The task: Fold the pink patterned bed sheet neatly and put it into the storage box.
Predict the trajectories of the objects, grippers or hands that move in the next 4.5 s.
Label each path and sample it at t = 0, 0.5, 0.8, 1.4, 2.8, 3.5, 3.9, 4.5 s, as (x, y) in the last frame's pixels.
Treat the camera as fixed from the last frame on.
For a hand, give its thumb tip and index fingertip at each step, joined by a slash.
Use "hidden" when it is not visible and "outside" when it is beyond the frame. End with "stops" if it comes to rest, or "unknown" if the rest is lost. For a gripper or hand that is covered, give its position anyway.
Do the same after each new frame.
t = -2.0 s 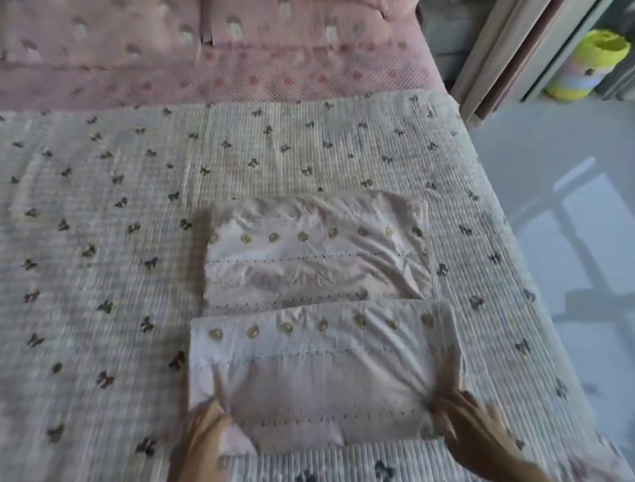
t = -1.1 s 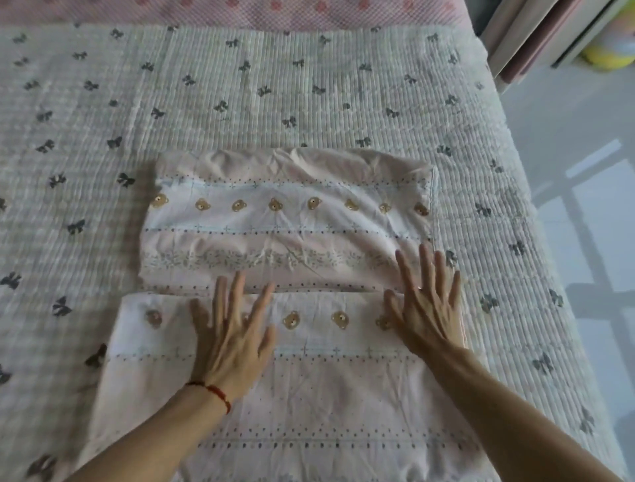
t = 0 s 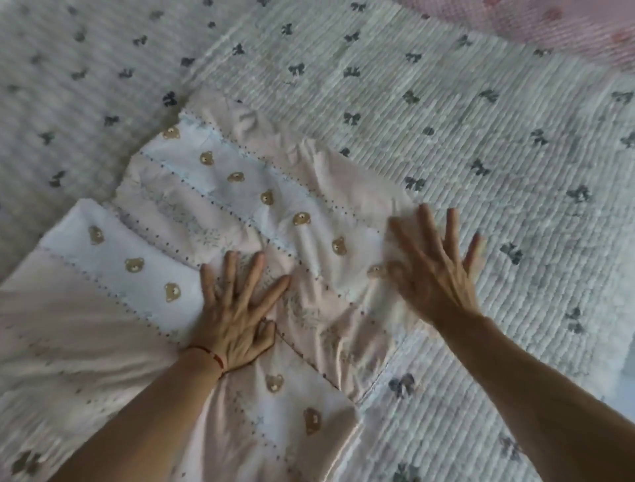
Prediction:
pink bear-patterned bed sheet: (223, 278) (233, 261) (248, 278) (229, 314) (231, 317) (260, 313) (320, 227) (322, 208)
left hand: (270, 322)/(280, 273) (268, 318)/(278, 272) (286, 314)/(271, 265) (274, 317)/(264, 330) (253, 329)/(248, 341) (310, 311)/(291, 309) (423, 161)/(400, 167) (410, 177)/(374, 149)
right hand: (389, 263)/(399, 221) (399, 264)/(402, 222) (394, 263)/(395, 224) (372, 255)/(358, 254) (355, 283)/(363, 313) (337, 237)/(339, 241) (484, 112)/(457, 100) (361, 98)/(375, 112)

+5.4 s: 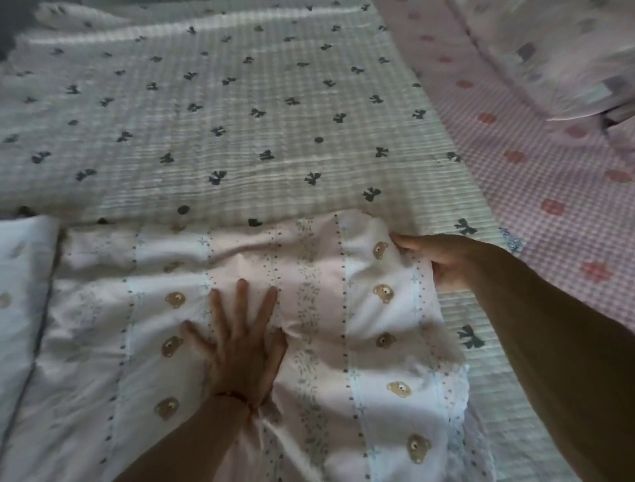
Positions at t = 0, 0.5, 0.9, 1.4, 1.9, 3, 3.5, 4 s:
pink bear-patterned bed sheet: (233, 348) (216, 332) (260, 315) (218, 430) (183, 469) (128, 466) (98, 419) (61, 423)
left hand: (276, 327)/(268, 292) (292, 261)/(280, 228) (300, 262)/(285, 234) outside/(335, 424) outside outside outside outside
right hand: (384, 240)/(385, 255) (398, 238)/(402, 206) (413, 218)/(398, 222) (413, 433)/(445, 413) outside outside outside outside

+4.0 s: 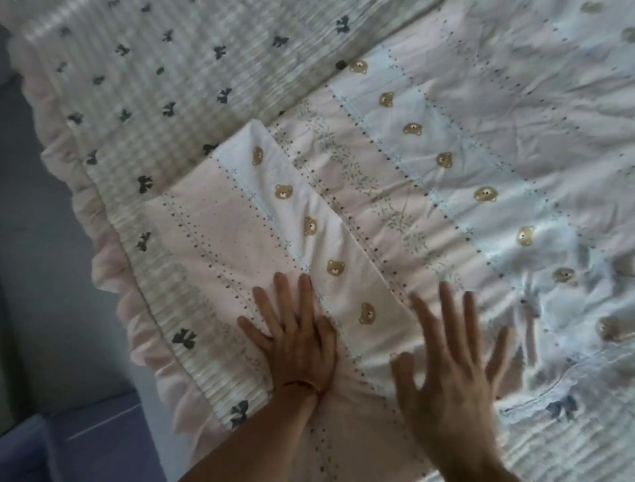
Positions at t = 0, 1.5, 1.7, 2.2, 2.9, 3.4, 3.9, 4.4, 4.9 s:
pink bear-patterned bed sheet: (427, 214) (400, 223) (393, 231) (393, 237) (393, 228) (430, 151) (493, 156) (517, 139) (512, 143)
left hand: (319, 316)/(299, 280) (299, 187)/(310, 150) (296, 193)/(308, 158) (278, 189)/(284, 148) (159, 220)/(214, 213) (237, 20)/(235, 29) (388, 27)/(381, 31) (388, 49)/(381, 52) (389, 49)/(376, 61)
right hand: (407, 350)/(423, 295) (363, 343)/(387, 301) (394, 378)/(429, 340) (346, 389)/(402, 380) outside/(360, 447) outside outside outside outside

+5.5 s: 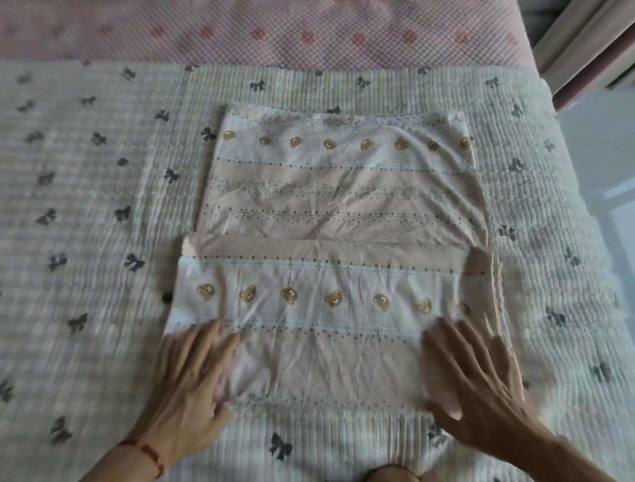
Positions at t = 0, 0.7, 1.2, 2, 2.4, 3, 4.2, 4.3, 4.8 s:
pink bear-patterned bed sheet: (339, 258) (341, 308) (348, 310) (347, 263) (339, 269) (341, 272) (270, 259) (268, 258) (264, 259)
left hand: (219, 404)/(232, 336) (144, 429)/(146, 438) (110, 291)/(101, 271) (214, 192)/(194, 182) (290, 245)/(291, 213) (372, 248)/(365, 212) (208, 232)/(199, 227) (208, 232)/(199, 227) (215, 236)/(200, 252)
right hand: (426, 406)/(431, 334) (563, 456)/(516, 440) (611, 294)/(606, 289) (458, 196)/(485, 179) (408, 237)/(422, 203) (466, 240)/(468, 265) (288, 260)/(303, 224) stops

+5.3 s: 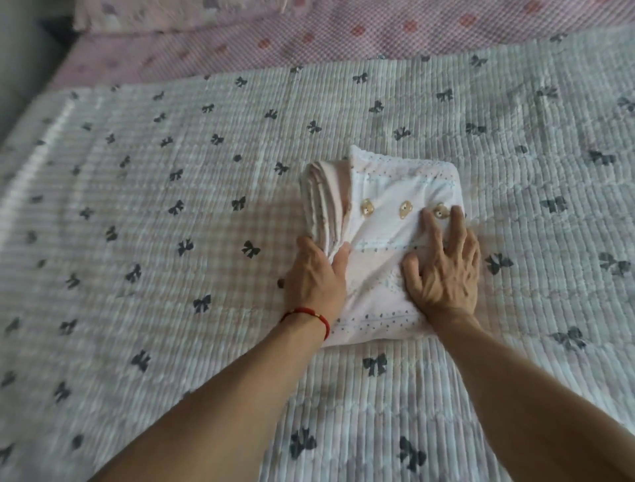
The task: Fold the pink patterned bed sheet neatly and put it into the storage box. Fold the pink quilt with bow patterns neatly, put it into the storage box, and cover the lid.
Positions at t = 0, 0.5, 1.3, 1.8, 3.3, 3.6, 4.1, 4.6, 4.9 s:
pink bear-patterned bed sheet: (382, 248) outside hidden hidden outside outside outside stops
left hand: (346, 241)/(311, 240) outside unknown
right hand: (413, 255)/(432, 213) outside unknown

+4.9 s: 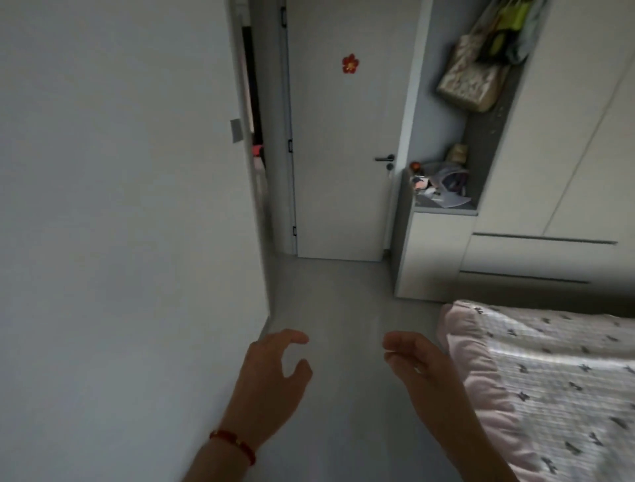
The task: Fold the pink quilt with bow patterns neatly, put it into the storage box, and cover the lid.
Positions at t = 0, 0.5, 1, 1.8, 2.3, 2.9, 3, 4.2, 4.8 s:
bow-patterned quilt with pink ruffles: (561, 398) (561, 398) (561, 398) (561, 398) (561, 398) outside outside outside outside
left hand: (306, 357)/(310, 336) (452, 226)/(454, 223) (479, 208)/(485, 205) (544, 213)/(548, 215) (594, 250)/(599, 253) (604, 326)/(601, 328) (601, 330)/(595, 329) outside outside
right hand: (391, 364)/(384, 347) (497, 250)/(494, 239) (505, 234)/(506, 226) (556, 235)/(560, 235) (563, 280)/(563, 274) (552, 317)/(540, 316) (552, 324)/(545, 321) (627, 311)/(634, 326) outside

